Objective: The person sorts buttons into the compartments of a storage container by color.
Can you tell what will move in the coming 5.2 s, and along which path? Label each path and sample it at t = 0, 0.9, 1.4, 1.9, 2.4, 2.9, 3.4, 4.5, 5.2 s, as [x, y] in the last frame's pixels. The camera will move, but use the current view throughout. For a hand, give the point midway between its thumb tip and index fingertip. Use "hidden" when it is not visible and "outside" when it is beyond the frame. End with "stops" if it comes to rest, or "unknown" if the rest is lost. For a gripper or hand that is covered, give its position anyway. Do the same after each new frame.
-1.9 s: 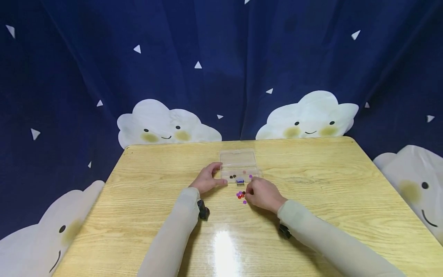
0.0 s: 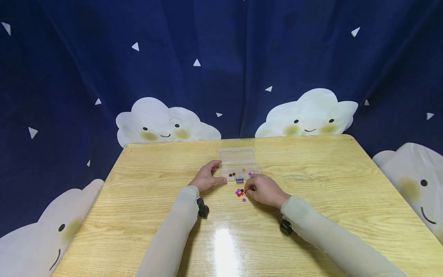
red button: [244, 192] [245, 186] [246, 180] [249, 175] [252, 170] [253, 168] [251, 166] [245, 164] [244, 165]
right hand: [248, 192] [247, 185] [249, 180] [251, 175] [254, 170] [255, 168] [253, 166] [247, 164] [246, 165]

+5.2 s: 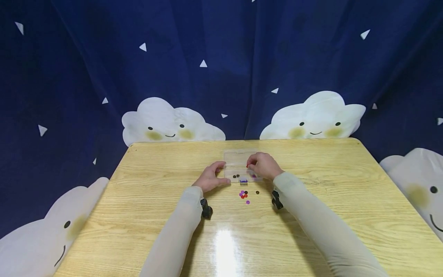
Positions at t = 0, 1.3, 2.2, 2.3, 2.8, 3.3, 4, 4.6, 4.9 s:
right hand: [250, 167] [252, 167] [253, 178] [255, 179] [256, 187] [254, 190] [250, 193] [247, 195] [247, 196]

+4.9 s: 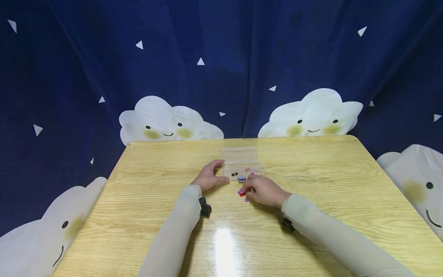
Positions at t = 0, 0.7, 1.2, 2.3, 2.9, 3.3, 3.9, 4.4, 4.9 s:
red button: [244, 194] [244, 193] [244, 194] [244, 193] [245, 193] [245, 191] [244, 190] [245, 188] [247, 185]
right hand: [245, 194] [245, 194] [244, 195] [247, 194] [248, 194] [248, 192] [246, 189] [246, 187] [248, 183]

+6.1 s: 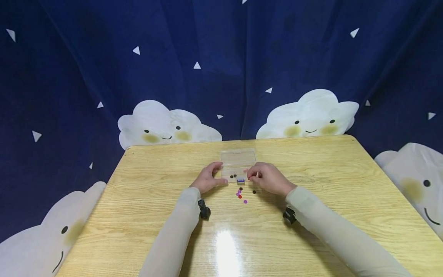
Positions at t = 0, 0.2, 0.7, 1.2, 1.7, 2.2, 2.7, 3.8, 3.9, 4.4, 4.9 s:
red button: [249, 178] [250, 177] [251, 173] [252, 171] [252, 170] [248, 170] [246, 166] stops
right hand: [251, 178] [251, 176] [253, 172] [255, 170] [254, 170] [250, 169] [249, 166] [247, 165] [247, 165] [247, 166] [244, 174]

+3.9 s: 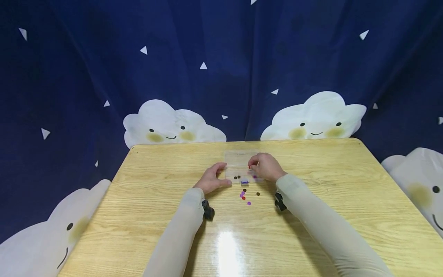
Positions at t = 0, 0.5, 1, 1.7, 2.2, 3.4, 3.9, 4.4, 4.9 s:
purple button: [249, 203] [249, 203] [249, 203] [249, 203] [249, 203] [249, 203] [249, 203] [249, 196] [254, 187]
right hand: [252, 167] [251, 167] [249, 175] [251, 195] [250, 202] [251, 204] [252, 202] [251, 194] [255, 187]

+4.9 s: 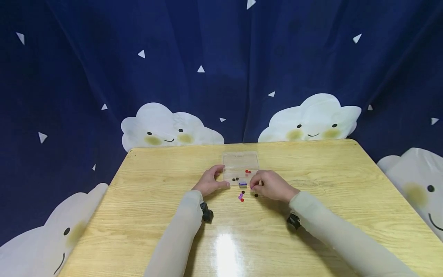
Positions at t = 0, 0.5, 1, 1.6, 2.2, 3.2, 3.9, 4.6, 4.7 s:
purple button: [252, 189] [256, 182] [258, 179] [255, 175] [254, 175] stops
right hand: [253, 188] [260, 181] [260, 178] [257, 174] stops

